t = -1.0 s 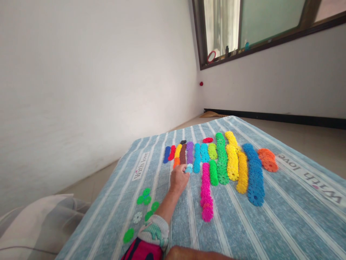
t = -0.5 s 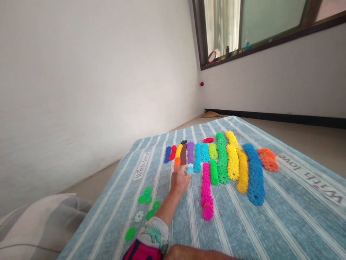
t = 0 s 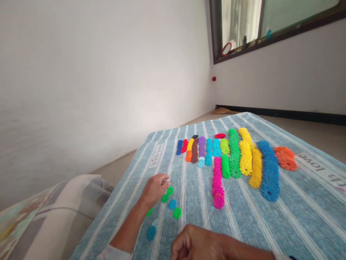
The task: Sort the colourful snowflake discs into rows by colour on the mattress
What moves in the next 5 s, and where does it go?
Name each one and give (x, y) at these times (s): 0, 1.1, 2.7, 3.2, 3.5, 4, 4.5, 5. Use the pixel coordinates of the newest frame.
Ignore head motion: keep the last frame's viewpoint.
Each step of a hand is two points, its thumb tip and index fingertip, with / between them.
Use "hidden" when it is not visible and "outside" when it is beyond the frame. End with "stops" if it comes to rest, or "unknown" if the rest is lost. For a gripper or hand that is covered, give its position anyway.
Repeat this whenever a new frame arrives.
white snowflake disc: (155, 198) (155, 198) (166, 190) (188, 172) (194, 169) (201, 167) (210, 165) (213, 161)
left hand: (168, 183)/(171, 182) (155, 232)/(153, 233) (166, 192)/(163, 192) (188, 174)/(185, 173) (192, 171)/(191, 169) (200, 172)/(198, 169) (200, 165)/(198, 164) (202, 165)/(203, 160)

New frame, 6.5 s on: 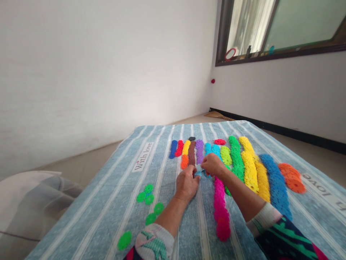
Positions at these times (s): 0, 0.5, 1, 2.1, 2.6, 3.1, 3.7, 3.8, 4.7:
light blue snowflake disc: (198, 174) (199, 174) (198, 173) (205, 173) (206, 173) (206, 175) (206, 177) stops
left hand: (198, 177)/(197, 175) (198, 177)/(199, 173) (196, 175)/(199, 169) (203, 175)/(206, 170) (203, 176)/(206, 172) (203, 177)/(205, 173) (199, 172)/(201, 172) (197, 171)/(200, 171) outside
right hand: (204, 168)/(204, 174) (212, 177)/(212, 183) (214, 207)/(216, 219) (205, 230)/(208, 236) (203, 228)/(209, 234) (203, 228)/(208, 234) (204, 227)/(210, 233) (204, 227)/(210, 233) outside

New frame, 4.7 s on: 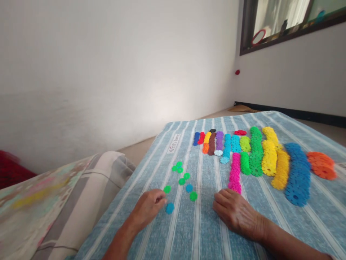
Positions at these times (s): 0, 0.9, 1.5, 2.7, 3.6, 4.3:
blue snowflake disc: (170, 208) (187, 187) hidden hidden hidden hidden
blue snowflake disc: (189, 188) (189, 188) (189, 187) (209, 172) stops
left hand: (165, 199)/(163, 205) (186, 189)/(189, 189) (188, 190)/(187, 189) unknown

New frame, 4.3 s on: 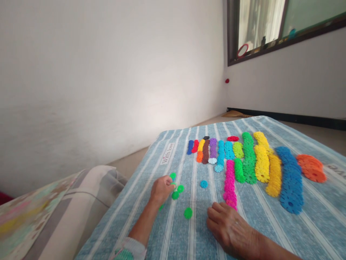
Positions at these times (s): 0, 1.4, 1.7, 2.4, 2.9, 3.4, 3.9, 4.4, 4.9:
bunch of green snowflake discs: (173, 180) (172, 176) (174, 177) (174, 176) (176, 185) (202, 199) (209, 200) (240, 172) (240, 172)
left hand: (173, 186)/(172, 184) (171, 177)/(170, 175) (172, 178)/(172, 176) (173, 177)/(173, 176) (175, 184)/(176, 183) (201, 199)/(203, 200) (207, 203)/(212, 204) (197, 193)/(200, 195) (180, 184)/(181, 186)
right hand: (210, 227)/(214, 235) (210, 227)/(214, 235) (209, 227)/(215, 235) (210, 226)/(214, 235) (211, 225)/(215, 235) (210, 209)/(210, 202) (213, 204)/(213, 210) (241, 174)/(239, 176) (242, 175)/(239, 171)

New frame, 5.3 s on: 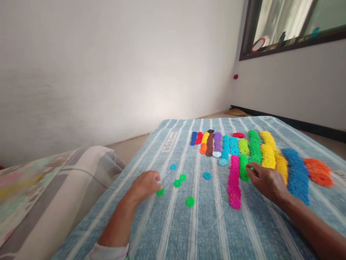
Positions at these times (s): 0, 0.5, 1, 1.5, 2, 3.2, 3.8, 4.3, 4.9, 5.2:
bunch of green snowflake discs: (250, 169) (249, 171) (246, 172) (246, 173) (245, 172) (243, 173) hidden hidden hidden hidden
green snowflake disc: (160, 191) (162, 192) (177, 182) (177, 182) (181, 176) (188, 176) (212, 195) (222, 190) (247, 175) (245, 175)
green snowflake disc: (177, 183) (177, 183) (177, 183) (177, 183) (182, 177) (188, 176) (213, 195) (223, 190) (247, 175) (245, 175)
green snowflake disc: (183, 178) (183, 178) (183, 178) (183, 178) (183, 178) (187, 176) (210, 195) (220, 190) (246, 175) (244, 175)
left hand: (160, 187)/(159, 186) (160, 194)/(161, 193) (178, 187)/(177, 187) (177, 186)/(175, 186) (182, 179)/(181, 180) (188, 179)/(185, 180) (211, 199)/(208, 201) (207, 198)/(207, 198) (187, 190)/(182, 195) (191, 197)/(187, 200)
right hand: (248, 170)/(246, 168) (245, 172)/(245, 170) (243, 173)/(242, 173) (243, 173)/(241, 173) (242, 173)/(240, 173) (240, 173)/(238, 175) (216, 203)/(216, 201) (225, 192)/(226, 196) (248, 175)/(250, 178) (247, 174)/(249, 178)

